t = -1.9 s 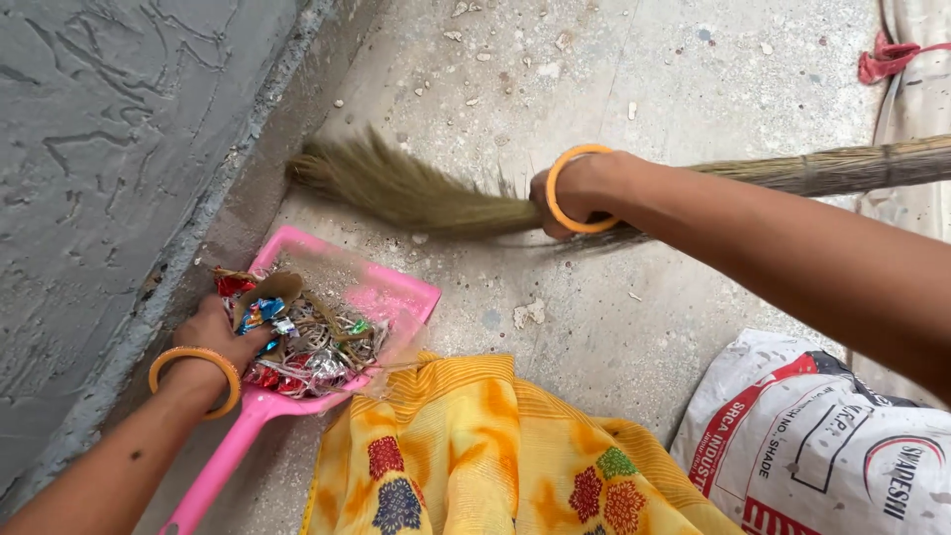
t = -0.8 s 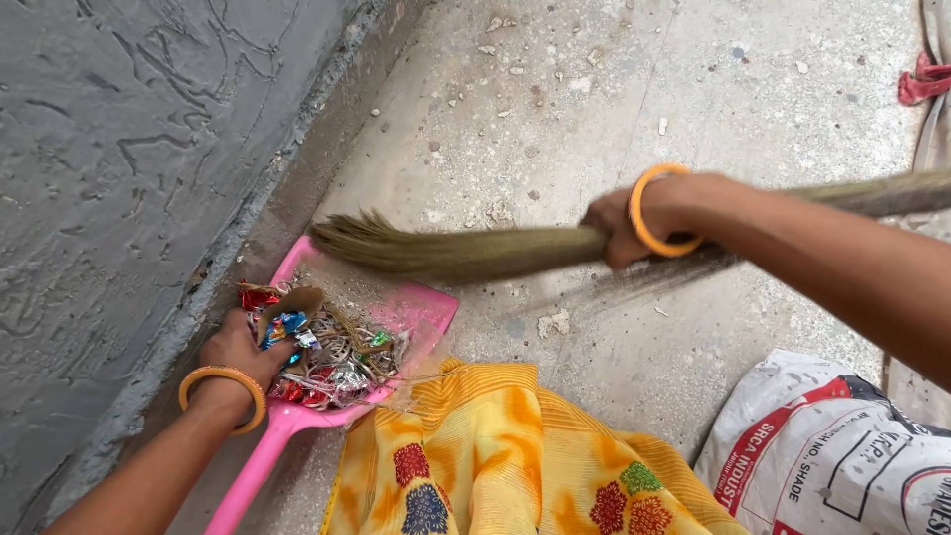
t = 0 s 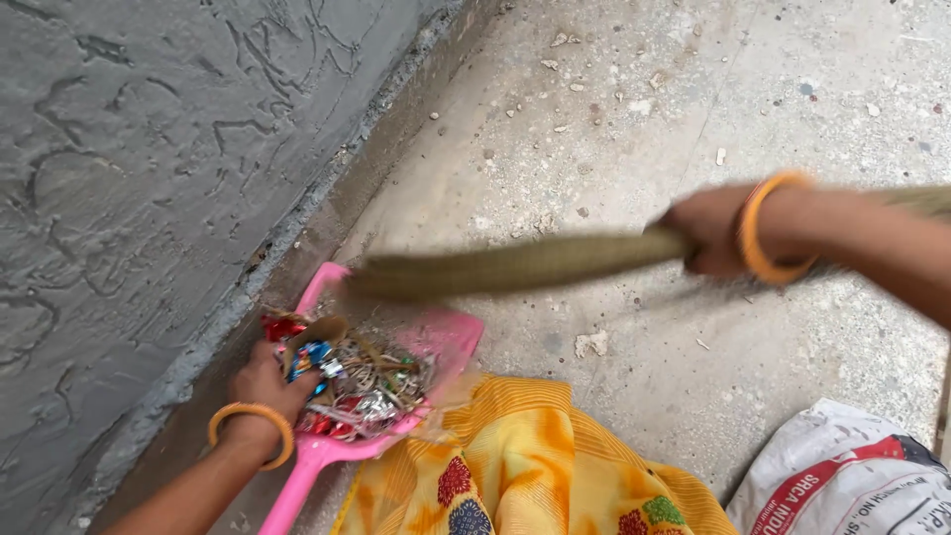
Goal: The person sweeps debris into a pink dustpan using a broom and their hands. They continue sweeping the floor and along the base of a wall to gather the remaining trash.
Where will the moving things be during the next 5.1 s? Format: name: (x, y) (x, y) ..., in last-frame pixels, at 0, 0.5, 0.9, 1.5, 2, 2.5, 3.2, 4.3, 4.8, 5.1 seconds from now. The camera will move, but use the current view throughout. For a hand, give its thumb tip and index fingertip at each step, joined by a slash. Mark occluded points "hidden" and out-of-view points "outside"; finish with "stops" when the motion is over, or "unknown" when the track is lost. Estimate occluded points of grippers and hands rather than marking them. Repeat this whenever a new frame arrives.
grass broom: (632, 250) (610, 270) (616, 237) (592, 300) (578, 349) (598, 285) (505, 362) (502, 348) (525, 288) (522, 282)
pink dustpan: (374, 363) (388, 396) (401, 402) (383, 409) (372, 411) (363, 392) (355, 382) (353, 362) (343, 380) (336, 392)
bunch of foil wrappers and scraps: (309, 351) (332, 370) (341, 384) (325, 384) (312, 381) (313, 360) (301, 348) (280, 348) (272, 361) (267, 370)
left hand: (314, 373)/(277, 357) (327, 387)/(288, 356) (340, 406)/(312, 382) (323, 405)/(288, 381) (313, 414)/(279, 383) (310, 385)/(278, 354) (300, 376)/(271, 350) (283, 365)/(257, 340) unknown
right hand: (695, 269)/(666, 258) (672, 283)/(657, 281) (680, 262)/(654, 248) (684, 308)/(655, 296) (645, 374)/(642, 351) (641, 346)/(650, 335) (570, 409)/(566, 378) (570, 381)/(552, 355) (578, 323)/(577, 300) (579, 315)/(574, 289)

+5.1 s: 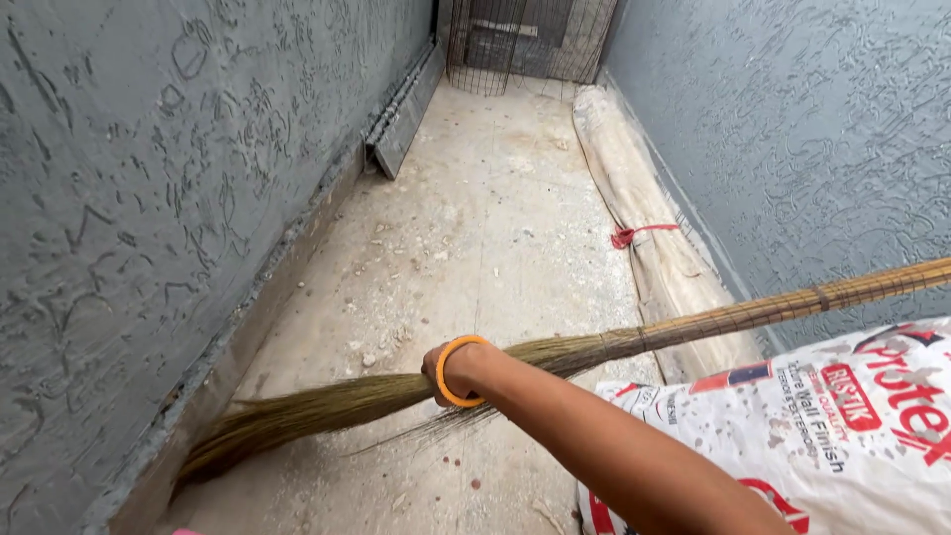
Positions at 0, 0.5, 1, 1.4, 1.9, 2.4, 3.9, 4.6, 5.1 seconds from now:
grass broom: (407, 389) (419, 441) (446, 367) (412, 505) (426, 396) (432, 499) (371, 496) (332, 531) outside
right hand: (453, 395)/(445, 383) (465, 444)/(456, 439) (495, 378)/(479, 375) (462, 488)/(456, 489) (476, 397)/(460, 398) (481, 483)/(473, 486) (426, 492)/(409, 489) (408, 492)/(410, 484) outside

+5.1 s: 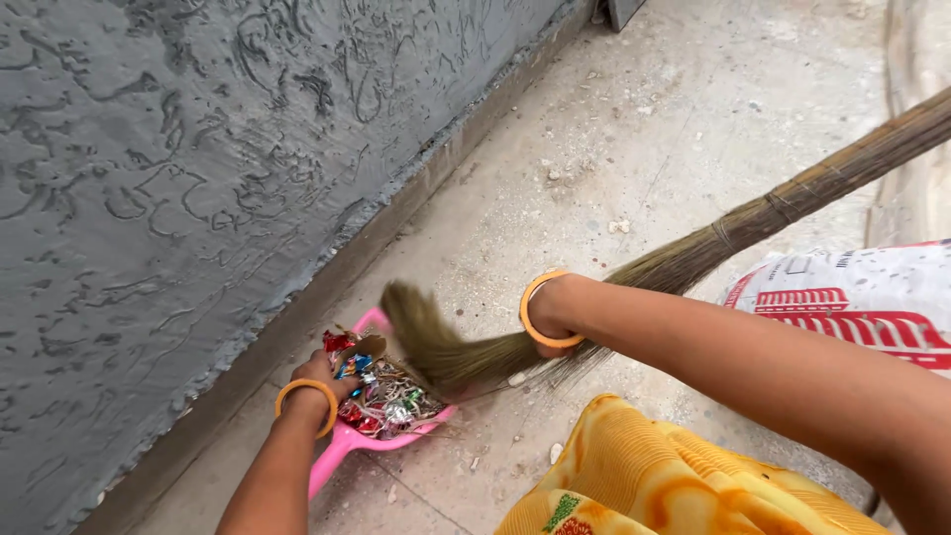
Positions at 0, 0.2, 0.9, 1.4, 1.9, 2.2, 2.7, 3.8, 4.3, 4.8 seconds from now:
grass broom: (513, 352) (516, 318) (502, 326) (539, 375) (561, 253) (477, 347) (545, 301) (501, 379) (510, 374) (544, 282)
pink dustpan: (391, 386) (377, 394) (354, 413) (374, 429) (331, 466) (314, 477) (340, 474) (340, 478) (323, 468) (339, 454)
bunch of foil wrappers and scraps: (354, 360) (333, 368) (303, 390) (328, 399) (271, 451) (254, 461) (283, 454) (278, 462) (263, 453) (285, 439)
left hand: (356, 385)/(325, 364) (332, 393)/(304, 371) (304, 414)/(279, 395) (325, 424)/(302, 400) (272, 471)/(246, 452) (257, 484)/(229, 470) (280, 479)/(256, 455) (281, 484)/(252, 470) (269, 475)/(237, 465) (287, 460)/(258, 442)
right hand: (566, 346)/(565, 339) (577, 319)/(559, 306) (567, 317)/(554, 311) (589, 368)/(592, 359) (615, 273)/(605, 258) (527, 349)/(530, 336) (602, 319)/(597, 302) (566, 384)/(549, 361) (571, 376)/(565, 357) (585, 300)/(578, 284)

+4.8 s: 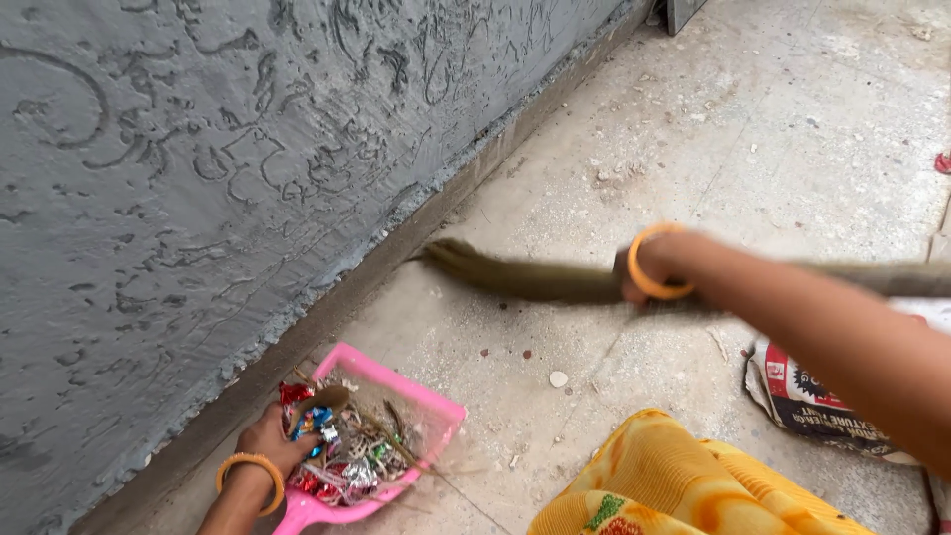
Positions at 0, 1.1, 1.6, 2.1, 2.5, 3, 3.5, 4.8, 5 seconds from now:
grass broom: (597, 284) (565, 342) (580, 285) (537, 341) (553, 302) (561, 298) (546, 266) (478, 415) (450, 419)
pink dustpan: (366, 437) (395, 385) (364, 395) (360, 408) (366, 408) (359, 420) (342, 411) outside outside
bunch of foil wrappers and scraps: (314, 416) (336, 377) (309, 375) (304, 395) (310, 399) (311, 407) (290, 405) outside outside
left hand: (315, 437)/(287, 417) (343, 392)/(338, 363) (309, 402)/(281, 381) (309, 420)/(278, 400) (312, 427)/(281, 405) (327, 429)/(258, 417) (300, 444)/(276, 433) outside outside
right hand: (642, 306)/(632, 290) (617, 358)/(612, 349) (630, 309)/(609, 291) (589, 347)/(568, 337) (595, 319)/(571, 303) (604, 315)/(585, 297) (583, 287)/(571, 275) (525, 406)/(516, 393) (498, 407)/(478, 397)

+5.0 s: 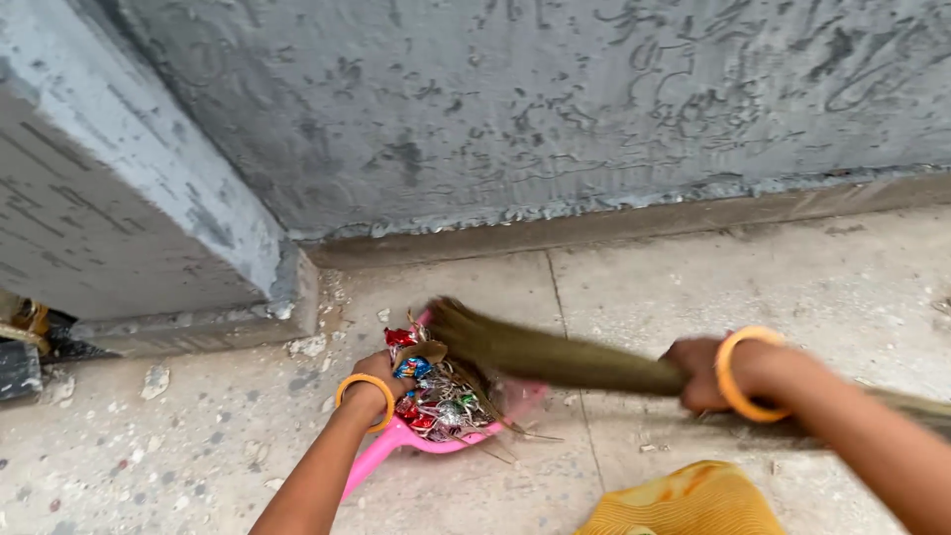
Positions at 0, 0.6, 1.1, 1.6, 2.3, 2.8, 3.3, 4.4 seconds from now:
grass broom: (642, 374) (526, 284) (491, 266) (477, 254) (498, 224) (484, 260) (475, 308) (504, 326)
pink dustpan: (456, 385) (332, 399) (332, 388) (329, 386) (332, 386) (332, 394) (333, 392) (345, 407)
bunch of foil wrappers and scraps: (413, 361) (276, 396) (275, 388) (277, 384) (280, 384) (277, 391) (282, 389) (292, 402)
left hand: (410, 385)/(394, 368) (284, 417)/(258, 418) (277, 407)/(256, 404) (282, 402)/(262, 402) (286, 403)/(264, 402) (282, 411)/(258, 414) (288, 410)/(265, 415) (301, 421)/(268, 419)
right hand: (699, 403)/(678, 381) (563, 308)/(559, 293) (535, 273)/(526, 266) (519, 257)/(515, 247) (534, 245)/(526, 224) (532, 265)/(518, 258) (518, 313)/(516, 309) (560, 332)/(540, 322)

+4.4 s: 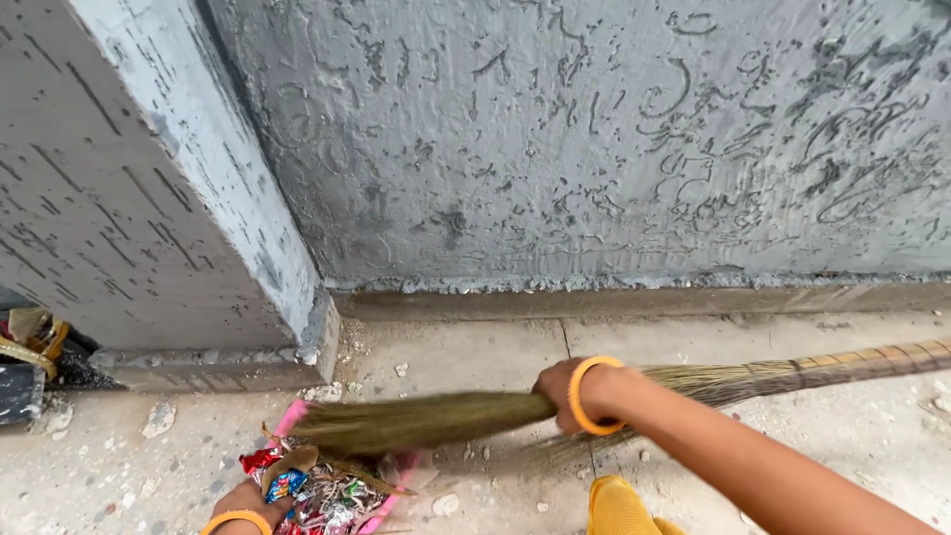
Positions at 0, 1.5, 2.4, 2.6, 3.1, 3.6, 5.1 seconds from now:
grass broom: (516, 409) (534, 378) (535, 393) (527, 419) (546, 358) (501, 444) (498, 415)
pink dustpan: (337, 483) (310, 475) (316, 514) (314, 514) (308, 505) (290, 512) (277, 505)
bunch of foil wrappers and scraps: (282, 479) (253, 472) (250, 508) (249, 510) (242, 503) (237, 502) (229, 488)
left hand: (290, 500)/(254, 497) (260, 498)/(232, 492) outside/(239, 530) outside/(239, 532) (250, 528)/(231, 527) (244, 528)/(225, 526) (269, 491)/(185, 437)
right hand: (572, 417)/(550, 404) (560, 407)/(549, 390) (557, 428)/(556, 400) (553, 446)/(548, 423) (571, 389)/(567, 371) (550, 460)/(532, 447) (541, 432)/(531, 421)

